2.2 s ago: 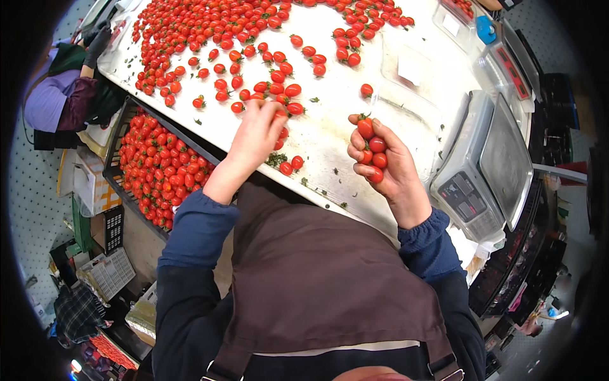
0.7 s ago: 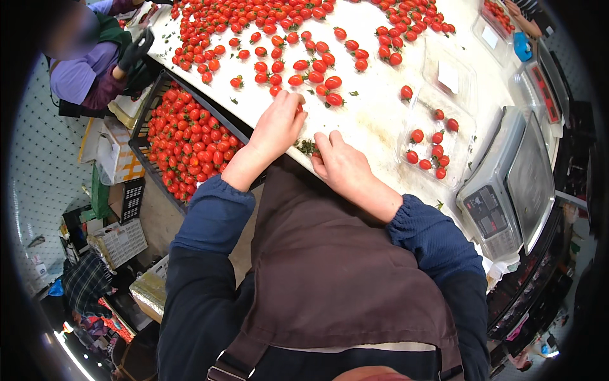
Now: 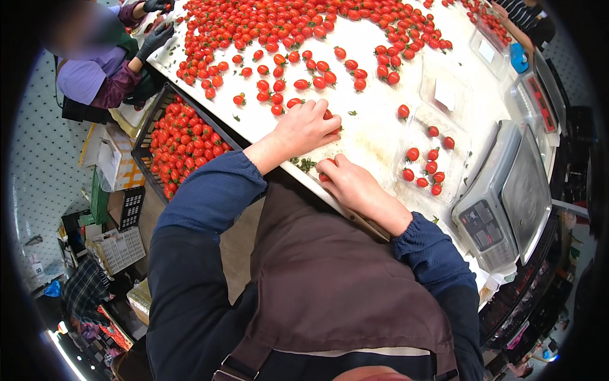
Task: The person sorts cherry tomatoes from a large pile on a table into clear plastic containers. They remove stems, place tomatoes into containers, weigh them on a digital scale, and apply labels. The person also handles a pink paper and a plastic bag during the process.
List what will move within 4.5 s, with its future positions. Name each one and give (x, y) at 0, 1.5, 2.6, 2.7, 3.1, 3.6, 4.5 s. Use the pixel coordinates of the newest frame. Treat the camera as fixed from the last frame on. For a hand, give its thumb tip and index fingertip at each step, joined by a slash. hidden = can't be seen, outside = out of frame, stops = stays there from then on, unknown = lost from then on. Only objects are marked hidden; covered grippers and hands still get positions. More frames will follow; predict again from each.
handful of cherry tomatoes: (328, 120) (414, 159) hidden hidden hidden hidden hidden
pair of cherry tomatoes: (326, 171) (433, 158) hidden hidden hidden hidden hidden
single cherry tomato: hidden (257, 97) (249, 101) (248, 99) (224, 114) hidden hidden
left hand: (332, 135)/(332, 122) (400, 144)/(399, 146) (265, 111)/(253, 104) (265, 107)/(252, 101) (241, 117)/(231, 110) (206, 154)/(194, 140) (268, 109)/(284, 110)
right hand: (325, 182)/(323, 172) (439, 158)/(441, 147) outside outside (239, 52)/(229, 35) (297, 63)/(290, 44) (331, 91)/(334, 89)

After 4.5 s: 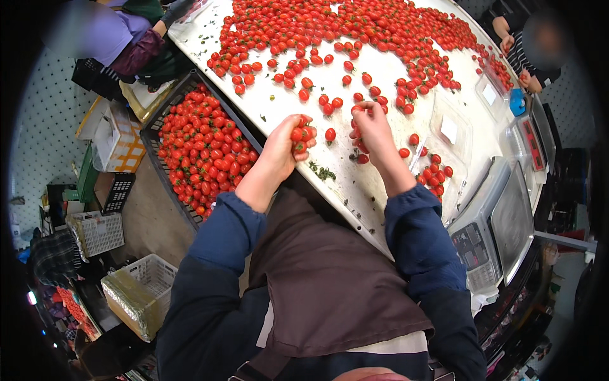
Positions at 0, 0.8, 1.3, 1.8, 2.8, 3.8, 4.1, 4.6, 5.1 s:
handful of cherry tomatoes: (303, 134) (415, 185) (439, 184) (441, 188) hidden hidden hidden hidden hidden
handful of cherry tomatoes: (360, 133) (441, 166) (465, 180) hidden hidden hidden hidden hidden hidden
left hand: (296, 116)/(309, 120) (416, 156)/(421, 161) (453, 186)/(447, 177) (444, 191)/(448, 169) (404, 143)/(409, 132) (391, 178)/(393, 163) (328, 133)/(325, 102) (346, 123)/(347, 115) (293, 92)/(293, 89)
right hand: (354, 112)/(355, 110) (439, 158)/(442, 152) (482, 171)/(470, 171) (475, 176)/(473, 168) (471, 187)/(470, 180) (420, 181)/(435, 155) (345, 174)/(360, 140) (354, 131)/(360, 121) (370, 135)/(370, 126)

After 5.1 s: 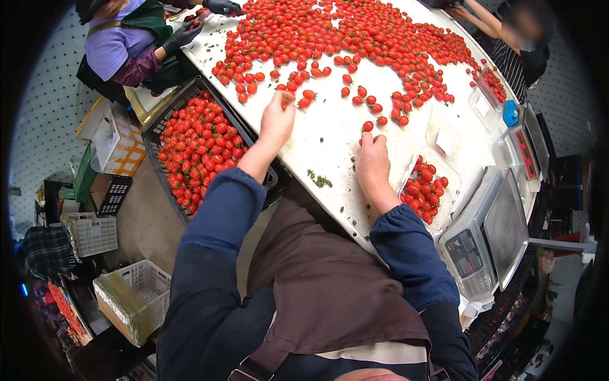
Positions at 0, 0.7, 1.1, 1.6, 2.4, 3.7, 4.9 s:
handful of cherry tomatoes: (287, 99) (316, 111) (331, 118) (368, 171) (422, 185) hidden hidden
handful of cherry tomatoes: (364, 143) (378, 162) (396, 165) (420, 186) (436, 194) hidden hidden
left hand: (291, 105)/(291, 102) (325, 101)/(323, 94) (320, 99)/(339, 106) (375, 148)/(385, 153) (417, 167)/(418, 162) (327, 136)/(330, 134) (311, 77)/(317, 78)
right hand: (364, 147)/(365, 139) (373, 152)/(372, 148) (398, 152)/(389, 149) (430, 170)/(421, 166) (470, 191)/(464, 182) (433, 196)/(438, 192) (470, 64)/(469, 66)

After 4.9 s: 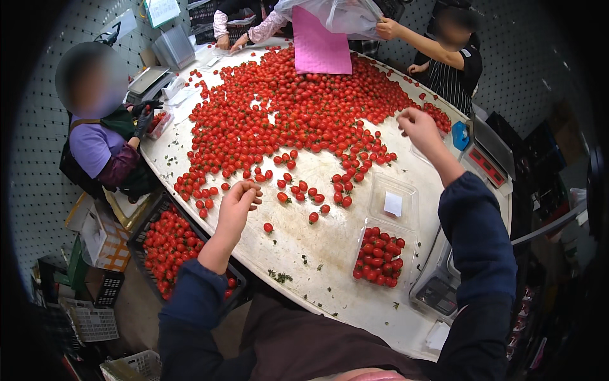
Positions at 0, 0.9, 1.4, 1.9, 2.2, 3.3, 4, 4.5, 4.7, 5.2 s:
black crate with plastic liner: hidden (371, 38) (389, 57) (380, 83) (399, 99) (269, 253) (347, 213) (389, 180) (385, 190) (376, 195)
pink paper: (321, 48) (321, 48) (321, 48) (287, 78) (300, 82) (273, 230) (359, 210) (400, 184) (395, 190) (383, 191)
left hand: (253, 189)/(258, 187) (302, 30)/(295, 31) (291, 33)/(300, 42) (282, 87)/(276, 86) (276, 67)/(284, 71) (286, 349)/(286, 323) (126, 269)/(119, 254) (208, 270)/(201, 258) (207, 293)/(200, 282) (226, 296)/(213, 278)
right hand: (400, 119)/(400, 121) (432, 29)/(436, 37) (427, 48)/(424, 47) (444, 66)/(441, 67) (465, 90)/(455, 90) (394, 217)/(386, 211) (458, 210)/(446, 205) (484, 207)/(471, 203) (480, 209)/(468, 204) (475, 208)/(463, 204)

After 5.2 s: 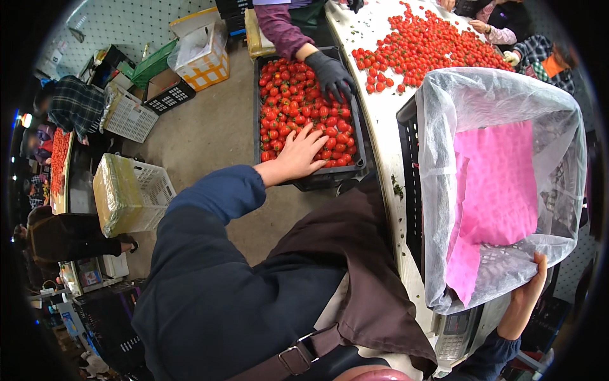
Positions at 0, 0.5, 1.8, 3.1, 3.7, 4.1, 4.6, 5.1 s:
black crate with plastic liner: (495, 186) (437, 146) (510, 196) (493, 200) (519, 233) (534, 238) (533, 234) (480, 200)
pink paper: (493, 190) (445, 157) (518, 195) (498, 200) (533, 224) (565, 209) (560, 201) (474, 204)
black crate of tomatoes: (308, 116) (308, 116) (304, 111) (190, 125) (253, 158) (256, 165) (256, 178) (257, 194)
left hand: (323, 160)/(325, 137) (246, 25)/(300, 41) (313, 174)/(316, 170) (177, 184)/(184, 179) (252, 204)/(256, 202) (261, 206)/(263, 205) (260, 216)/(263, 212) (253, 188)/(257, 184)
right hand: (537, 252)/(532, 244) (541, 188)/(532, 178) (563, 246)/(556, 241) (553, 249)/(546, 247) (574, 261)/(562, 260) unknown

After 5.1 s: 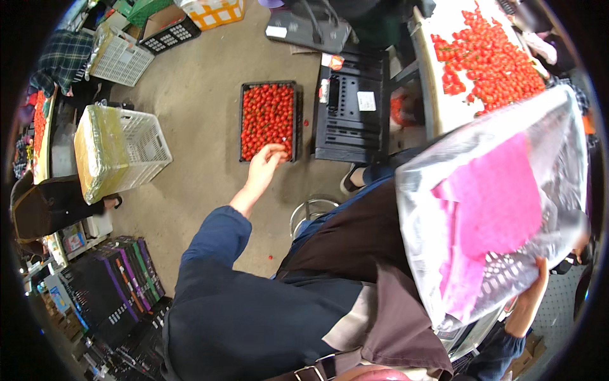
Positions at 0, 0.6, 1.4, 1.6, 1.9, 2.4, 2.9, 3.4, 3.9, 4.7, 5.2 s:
black crate with plastic liner: (490, 210) (378, 117) (350, 85) (351, 82) (350, 83) (343, 81) (347, 84) (368, 78) stops
pink paper: (487, 214) (386, 148) (355, 93) (356, 94) (354, 94) (350, 92) (353, 98) (378, 98) stops
handful of cherry tomatoes: hidden hidden hidden hidden hidden hidden hidden hidden hidden (492, 168) (475, 161)
left hand: (279, 156)/(283, 151) (293, 148)/(295, 107) (301, 91)/(300, 77) (301, 91)/(300, 74) (301, 93)/(297, 78) (295, 92)/(293, 77) (304, 93)/(297, 79) (320, 77)/(320, 64) (462, 173)/(474, 155) (486, 175)/(492, 174) (486, 146)/(487, 150)
right hand: (542, 258)/(535, 250) (492, 118)/(479, 121) (522, 204)/(511, 191) (521, 213)/(511, 202) (514, 216)/(505, 207) (506, 221)/(498, 212) (497, 240)/(488, 229) (485, 303)/(486, 295) (452, 278)/(459, 278) (490, 250)/(496, 247) (521, 173)/(523, 169)

